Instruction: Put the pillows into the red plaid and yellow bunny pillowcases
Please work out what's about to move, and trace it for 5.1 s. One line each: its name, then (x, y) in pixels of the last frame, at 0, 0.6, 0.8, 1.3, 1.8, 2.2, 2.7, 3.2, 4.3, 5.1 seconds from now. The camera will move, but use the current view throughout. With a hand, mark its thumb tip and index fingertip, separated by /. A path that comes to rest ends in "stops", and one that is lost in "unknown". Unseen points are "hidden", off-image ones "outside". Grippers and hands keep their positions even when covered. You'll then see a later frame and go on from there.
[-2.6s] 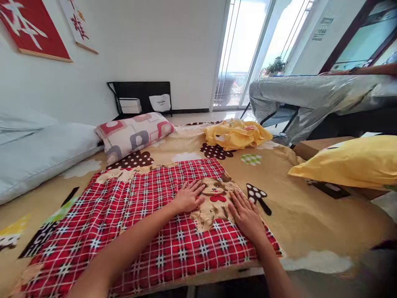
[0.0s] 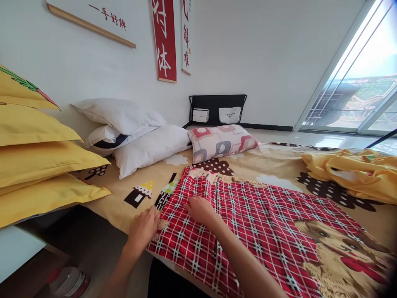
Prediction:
red plaid pillowcase: (254, 228) (253, 224) (250, 221) (246, 218) (251, 224) stops
left hand: (158, 211)/(157, 216) (178, 186)/(177, 189) (178, 184)/(177, 188) (178, 180)/(178, 177) (194, 176)/(194, 168) (196, 173)/(194, 167) (195, 173)/(193, 167) (194, 173)/(193, 167) (176, 231)/(185, 216) (164, 234)/(173, 219)
right hand: (184, 203)/(186, 202) (183, 194)/(188, 186) (194, 191)/(199, 186) (196, 180)/(194, 179) (195, 174)/(197, 169) (202, 175)/(209, 169) (203, 177)/(207, 171) (200, 189)/(206, 181) (182, 233)/(183, 214) (208, 278)/(201, 254)

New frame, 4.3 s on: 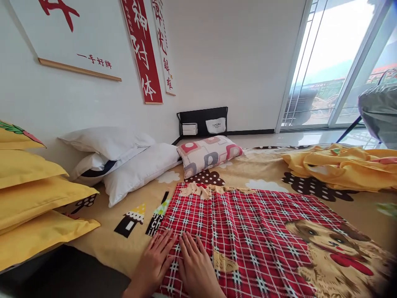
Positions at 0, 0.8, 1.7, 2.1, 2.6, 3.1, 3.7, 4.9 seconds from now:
red plaid pillowcase: (251, 232) (251, 232) (251, 232) (251, 232) (251, 232) (251, 232) (248, 230) (287, 293)
left hand: (169, 259)/(177, 239) (156, 265)/(164, 245) (257, 279)/(252, 251) (265, 241)/(256, 223) (255, 222)/(252, 216) (233, 203)/(228, 194) (225, 188)/(220, 184) unknown
right hand: (176, 259)/(176, 238) outside/(197, 282) unknown

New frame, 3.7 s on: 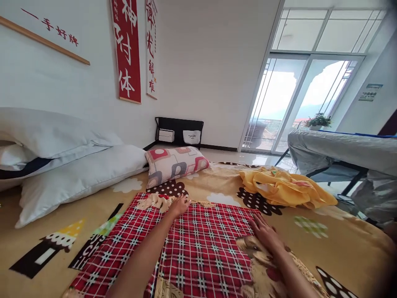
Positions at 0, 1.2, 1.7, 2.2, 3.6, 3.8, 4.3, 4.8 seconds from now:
red plaid pillowcase: (202, 247) outside stops
pillow with pink and gray squares: (176, 164) hidden (179, 151) (158, 201) (90, 211) (83, 217) (87, 219) (69, 221)
right hand: (250, 219)/(250, 212) (173, 214)/(172, 207) (189, 202)/(182, 198) (251, 199)/(238, 190) (162, 232)/(164, 202) (153, 228)/(143, 211) (144, 249)/(137, 218) (143, 258)/(125, 240)

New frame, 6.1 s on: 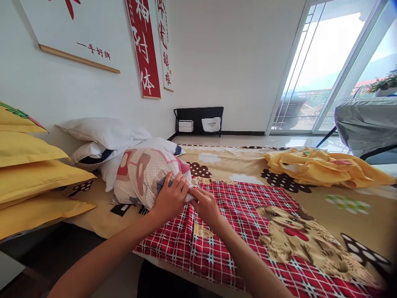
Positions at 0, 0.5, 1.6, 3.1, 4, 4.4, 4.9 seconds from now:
red plaid pillowcase: (231, 223) (231, 223) (240, 223) (260, 226) (262, 231) (273, 233) (267, 231)
pillow with pink and gray squares: (151, 176) (145, 173) (145, 166) (142, 194) (142, 194) (145, 197) (148, 199)
left hand: (184, 194)/(188, 182) (164, 177)/(172, 177) (173, 137)/(170, 143) (203, 208)/(206, 203) (190, 186)/(193, 191) unknown
right hand: (193, 195)/(186, 197) (199, 210)/(199, 213) (201, 212)/(201, 211) (204, 194)/(201, 192) (203, 185)/(199, 180) (197, 183)/(193, 180) (195, 191)/(197, 195)

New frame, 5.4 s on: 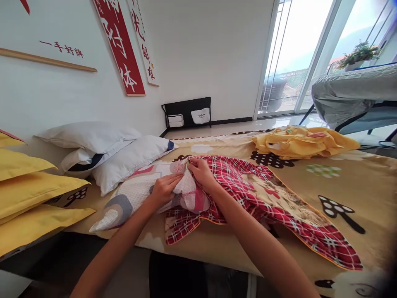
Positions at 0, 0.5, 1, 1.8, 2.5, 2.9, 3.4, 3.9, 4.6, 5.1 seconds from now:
red plaid pillowcase: (239, 192) (250, 189) (202, 105) (209, 115) (194, 120) (193, 109) (205, 108) (207, 107) (209, 115) (210, 51)
pillow with pink and gray squares: (158, 192) (176, 196) (188, 167) (202, 166) (198, 164) (196, 161) (211, 174) (212, 175) (212, 180) (205, 125)
left hand: (175, 188)/(186, 180) (196, 209)/(208, 199) (202, 163)/(195, 150) (181, 138)/(167, 120) (146, 135)/(146, 131) (151, 129)/(152, 136) (149, 134)/(148, 124) (154, 131)/(159, 129) (156, 137)/(161, 133) (150, 88)/(151, 81)
right hand: (189, 168)/(189, 171) (200, 179)/(195, 179) (173, 132)/(160, 129) (200, 157)/(186, 156) (241, 147)/(238, 141) (226, 130)/(232, 109) (263, 120)/(266, 121) (254, 125)/(256, 124) (254, 142)/(253, 136) (255, 84)/(253, 82)

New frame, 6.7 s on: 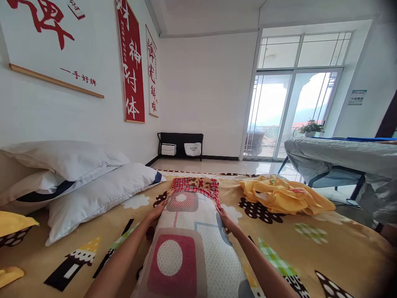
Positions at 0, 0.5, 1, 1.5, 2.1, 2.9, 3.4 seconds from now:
red plaid pillowcase: (195, 186) (196, 198) (196, 198) (193, 191) (194, 192) (196, 199) (194, 203)
pillow with pink and gray squares: (192, 244) (196, 256) (191, 275) (191, 252) (192, 254) (193, 263) (191, 280)
right hand: (216, 208)/(216, 211) (232, 253)/(222, 242) outside (219, 219)/(219, 216) (220, 220)/(219, 221) (226, 228)/(228, 233) (222, 218)/(219, 212)

